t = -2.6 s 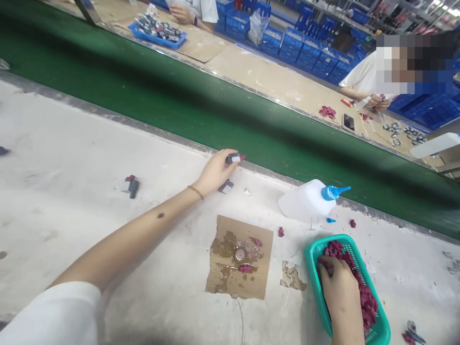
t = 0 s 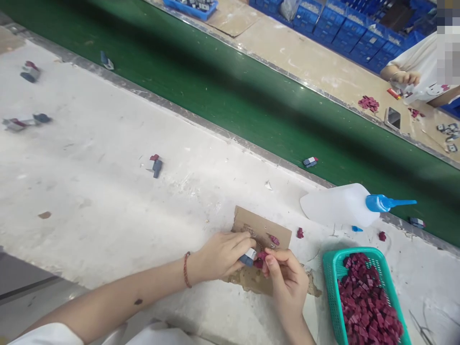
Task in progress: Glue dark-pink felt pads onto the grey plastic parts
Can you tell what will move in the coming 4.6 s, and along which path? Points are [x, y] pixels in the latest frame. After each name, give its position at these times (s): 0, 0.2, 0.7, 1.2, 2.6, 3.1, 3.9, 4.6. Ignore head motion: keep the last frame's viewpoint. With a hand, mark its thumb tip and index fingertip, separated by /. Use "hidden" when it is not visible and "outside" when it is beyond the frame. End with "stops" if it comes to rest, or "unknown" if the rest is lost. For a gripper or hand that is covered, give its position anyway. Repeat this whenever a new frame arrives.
grey plastic part: [249, 256] [249, 256] [249, 256] [250, 258] [254, 121] [279, 141] stops
grey plastic part: [106, 61] [106, 61] [106, 61] [106, 61] [106, 61] [194, 103] [240, 212] [242, 237]
dark-pink pad: [262, 256] [259, 256] [257, 254] [257, 255] [261, 116] [278, 134] stops
dark-pink pad: hidden hidden hidden hidden [277, 241] [373, 269] [362, 263] [257, 248]
left hand: [243, 252]/[249, 254] [246, 253]/[248, 255] [248, 253]/[252, 251] [248, 252]/[255, 246] [254, 131]/[252, 123] [195, 110]/[190, 101] [251, 218]/[246, 208] [253, 245]/[243, 233]
right hand: [268, 254]/[260, 257] [264, 256]/[258, 260] [263, 253]/[256, 261] [261, 254]/[253, 262] [286, 244]/[279, 248] [363, 273]/[351, 271] [360, 274]/[353, 268] [262, 254]/[253, 251]

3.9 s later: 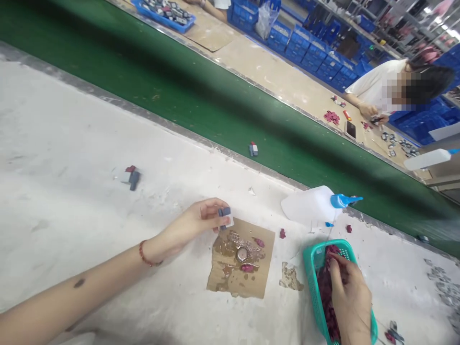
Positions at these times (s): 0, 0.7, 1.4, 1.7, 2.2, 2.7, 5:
grey plastic part: [226, 217] [226, 241] [232, 248] [233, 255] [231, 254] [231, 256] [273, 167]
dark-pink pad: [332, 251] [240, 251] [249, 250] [246, 253] [240, 253] [240, 255] [279, 169]
left hand: [235, 222]/[231, 213] [238, 248]/[229, 238] [235, 251]/[240, 255] [239, 260]/[239, 262] [240, 260]/[237, 263] [239, 264]/[237, 261] outside
right hand: [331, 261]/[326, 257] [248, 255]/[239, 254] [256, 252]/[248, 250] [253, 256]/[246, 252] [246, 258]/[237, 254] [245, 257]/[244, 260] [272, 308]/[264, 318]

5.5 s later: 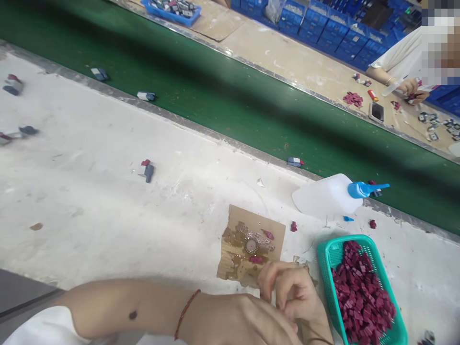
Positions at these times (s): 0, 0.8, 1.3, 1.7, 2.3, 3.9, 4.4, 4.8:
grey plastic part: [100, 74] [100, 74] [100, 74] [100, 74] [100, 74] [100, 74] [100, 74] [223, 128]
right hand: [284, 318]/[280, 318] [280, 287]/[278, 285] [268, 260]/[271, 263] [264, 262]/[264, 257] [268, 260]/[268, 260] unknown

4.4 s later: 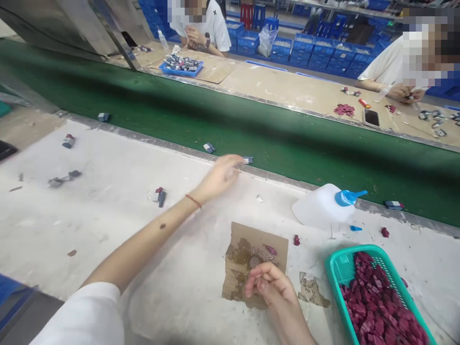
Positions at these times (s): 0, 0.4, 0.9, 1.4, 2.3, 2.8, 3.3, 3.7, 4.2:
grey plastic part: [247, 160] [247, 160] [268, 168] [278, 170] [241, 244] [241, 252] [230, 239] [228, 243] [231, 253]
grey plastic part: [209, 148] [220, 153] [228, 184] stops
dark-pink pad: hidden hidden hidden hidden hidden [329, 283] [242, 259] stops
left hand: [238, 172]/[247, 167] [223, 154]/[225, 152] [265, 183]/[269, 169] [276, 172]/[281, 169] [247, 248]/[246, 240] [248, 254]/[249, 244] [244, 253]/[243, 236] [244, 252]/[239, 244] [240, 259]/[255, 256]
right hand: [260, 279]/[250, 279] [302, 284]/[290, 286] [360, 277]/[357, 280] [362, 271]/[363, 273] [338, 269]/[332, 269] [334, 286]/[330, 271] [258, 261]/[261, 274] [257, 260]/[259, 277] [265, 258]/[269, 270]

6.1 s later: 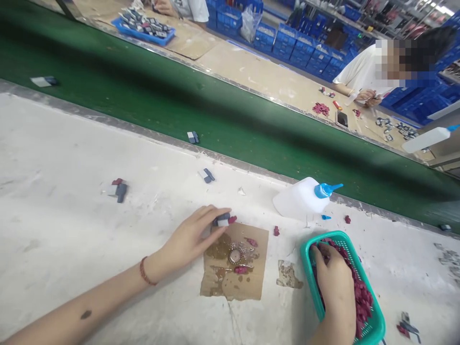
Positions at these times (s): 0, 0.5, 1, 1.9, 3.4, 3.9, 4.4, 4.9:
grey plastic part: [222, 219] [357, 193] stops
grey plastic part: [193, 137] [208, 146] [222, 154] [209, 229] [227, 250] [226, 251] [225, 260] [231, 261]
dark-pink pad: [233, 219] [288, 205] [353, 188] stops
dark-pink pad: hidden hidden [283, 251] [227, 252] [234, 249] [232, 251] [230, 254] [239, 257]
left hand: [224, 225]/[232, 214] [226, 149]/[231, 139] [220, 154]/[225, 150] [227, 235]/[225, 228] [233, 263]/[244, 251] [231, 264]/[242, 253] [231, 273]/[242, 261] [232, 273]/[240, 265]
right hand: [317, 246]/[315, 246] [315, 245]/[311, 247] [277, 248]/[274, 245] [238, 254]/[232, 257] [242, 257]/[240, 256] [241, 259]/[234, 260] [226, 274]/[233, 240] [224, 280]/[232, 244]

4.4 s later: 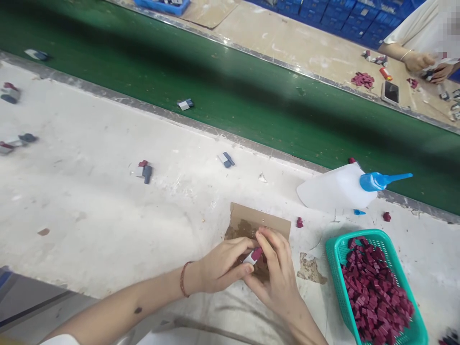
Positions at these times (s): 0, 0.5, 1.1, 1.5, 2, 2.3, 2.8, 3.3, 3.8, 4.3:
grey plastic part: [250, 258] [259, 261] [252, 162] [276, 131] stops
grey plastic part: [186, 104] [186, 104] [186, 104] [212, 113] [238, 122] [254, 175] [240, 219] [236, 220] [247, 241] [250, 248]
dark-pink pad: [257, 254] [267, 258] [262, 164] [281, 137] stops
dark-pink pad: hidden hidden hidden hidden [351, 252] [346, 237] [261, 242] [254, 242] [270, 247] [265, 249]
left hand: [253, 265]/[264, 253] [254, 266]/[261, 256] [248, 171]/[254, 162] [243, 132]/[247, 120] [233, 128]/[237, 120] [250, 177]/[250, 176] [253, 225]/[252, 218] [253, 232]/[255, 217] [253, 245]/[262, 241] [255, 255]/[258, 251]
right hand: [247, 264]/[256, 232] [245, 270]/[253, 235] [349, 253]/[344, 249] [350, 257]/[343, 248] [348, 252]/[341, 249] [351, 244]/[340, 237] [263, 246]/[259, 249] [258, 250]/[251, 253] [274, 245]/[271, 246] [269, 248]/[266, 248]

